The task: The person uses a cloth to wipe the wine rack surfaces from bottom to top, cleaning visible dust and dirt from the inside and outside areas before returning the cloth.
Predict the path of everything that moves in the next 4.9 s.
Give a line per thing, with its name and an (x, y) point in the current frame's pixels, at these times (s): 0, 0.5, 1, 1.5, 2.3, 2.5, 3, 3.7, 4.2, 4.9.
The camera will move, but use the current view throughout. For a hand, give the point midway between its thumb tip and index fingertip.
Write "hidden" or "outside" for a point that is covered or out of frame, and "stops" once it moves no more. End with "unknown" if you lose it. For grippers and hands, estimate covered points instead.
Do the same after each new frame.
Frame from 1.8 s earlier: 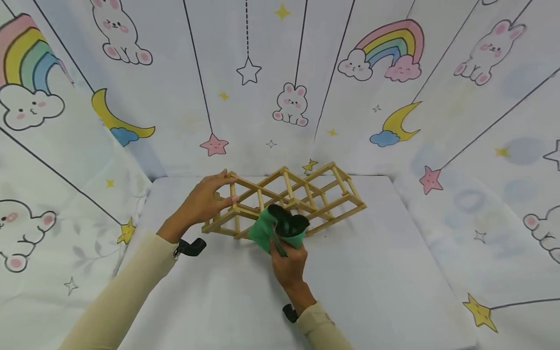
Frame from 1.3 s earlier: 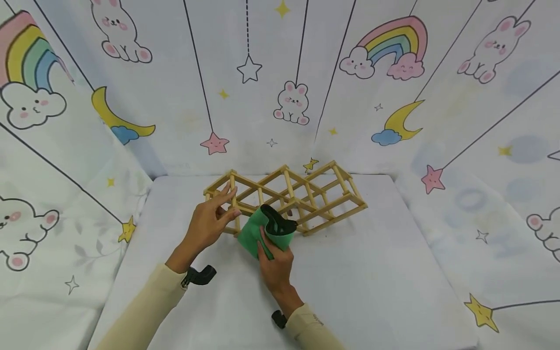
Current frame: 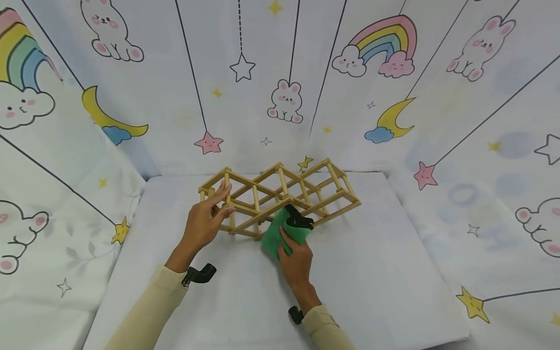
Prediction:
green cloth with black trim: (285, 231) (272, 241) (258, 245) (265, 246) (310, 223) (291, 228) (269, 243) (283, 250) (292, 234) (310, 237)
right hand: (280, 234) (268, 244) (255, 246) (266, 249) (302, 224) (288, 229) (267, 242) (282, 249) (294, 230) (309, 237)

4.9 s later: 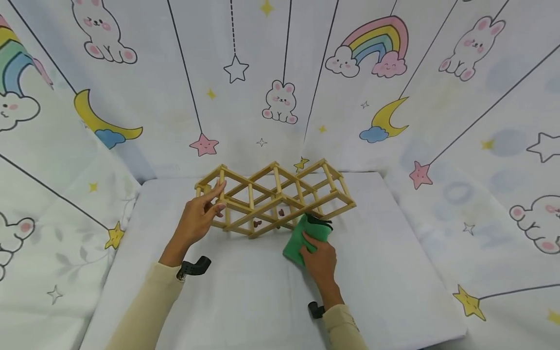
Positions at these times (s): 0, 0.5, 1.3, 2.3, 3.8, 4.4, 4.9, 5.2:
green cloth with black trim: (306, 238) (322, 224) (358, 229) (295, 249) (350, 182) (359, 159) (307, 163) (308, 168)
right hand: (305, 238) (322, 222) (353, 227) (296, 245) (347, 182) (354, 161) (306, 168) (308, 170)

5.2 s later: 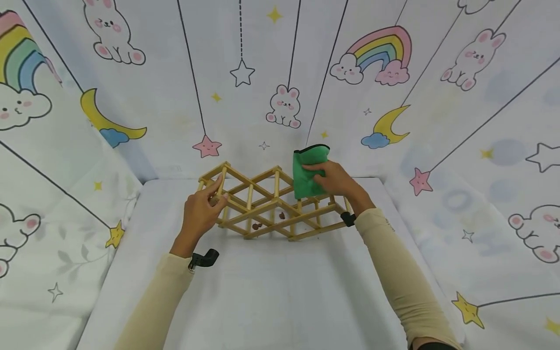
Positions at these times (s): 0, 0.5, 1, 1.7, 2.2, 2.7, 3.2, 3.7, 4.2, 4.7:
green cloth with black trim: (311, 171) (306, 180) (308, 164) (304, 157) (295, 178) (290, 187) (277, 153) (253, 158) (259, 167) (252, 163)
right hand: (311, 173) (312, 182) (309, 174) (304, 165) (292, 181) (291, 189) (275, 160) (250, 162) (262, 173) (259, 170)

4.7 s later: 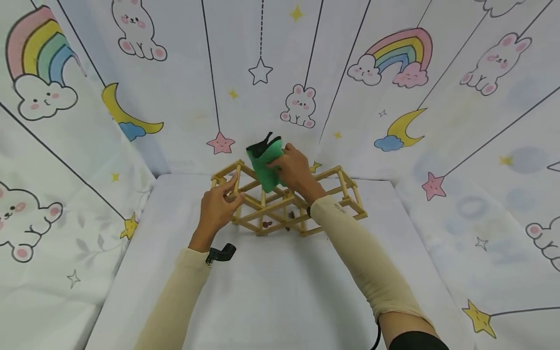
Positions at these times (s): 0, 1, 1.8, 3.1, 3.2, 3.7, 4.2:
green cloth with black trim: (266, 161) (262, 176) (257, 178) (213, 165) (219, 168) (210, 171) (210, 154)
left hand: (242, 183) (245, 188) (246, 189) (221, 211) stops
right hand: (273, 169) (258, 178) (251, 186) (214, 170) (220, 173) (221, 174) (218, 160)

